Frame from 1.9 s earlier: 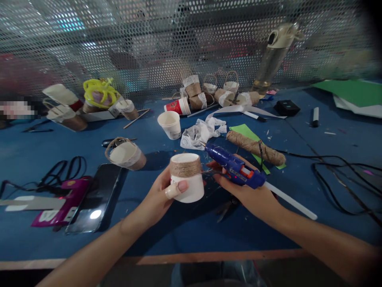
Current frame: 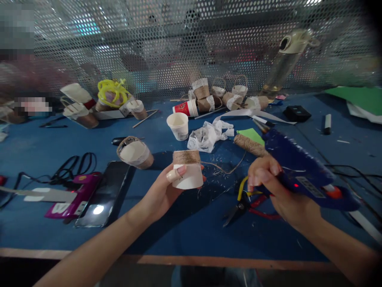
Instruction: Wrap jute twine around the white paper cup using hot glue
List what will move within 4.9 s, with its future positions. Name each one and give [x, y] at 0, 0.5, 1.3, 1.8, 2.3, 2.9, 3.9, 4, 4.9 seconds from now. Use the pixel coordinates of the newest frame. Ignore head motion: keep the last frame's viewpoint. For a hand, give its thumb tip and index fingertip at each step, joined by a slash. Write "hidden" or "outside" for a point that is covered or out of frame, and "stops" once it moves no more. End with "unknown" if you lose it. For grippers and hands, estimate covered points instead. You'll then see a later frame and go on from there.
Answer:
white paper cup partly wrapped in twine: [187, 169] [194, 180] [192, 176] [191, 175] [191, 174] [190, 175] [194, 178] [195, 179] [200, 184]
blue hot glue gun: [301, 170] [261, 170] [305, 188] [258, 192] [259, 196] [258, 198] [257, 175] [253, 175] [250, 170]
spool of jute twine: [255, 147] [255, 147] [258, 157] [266, 157] stops
left hand: [183, 167]/[196, 164] [194, 188]/[202, 166] [190, 178]/[200, 163] [183, 172]/[195, 156] [184, 175]/[192, 154] [183, 177]/[188, 154] [190, 177]/[195, 158] [192, 178]/[197, 159] [199, 179]/[201, 159]
right hand: [253, 170]/[270, 177] [235, 174]/[238, 176] [255, 184]/[271, 188] [236, 194]/[250, 202] [242, 196]/[255, 204] [241, 198]/[252, 205] [233, 181]/[236, 179] [224, 191]/[229, 178] [224, 182]/[232, 190]

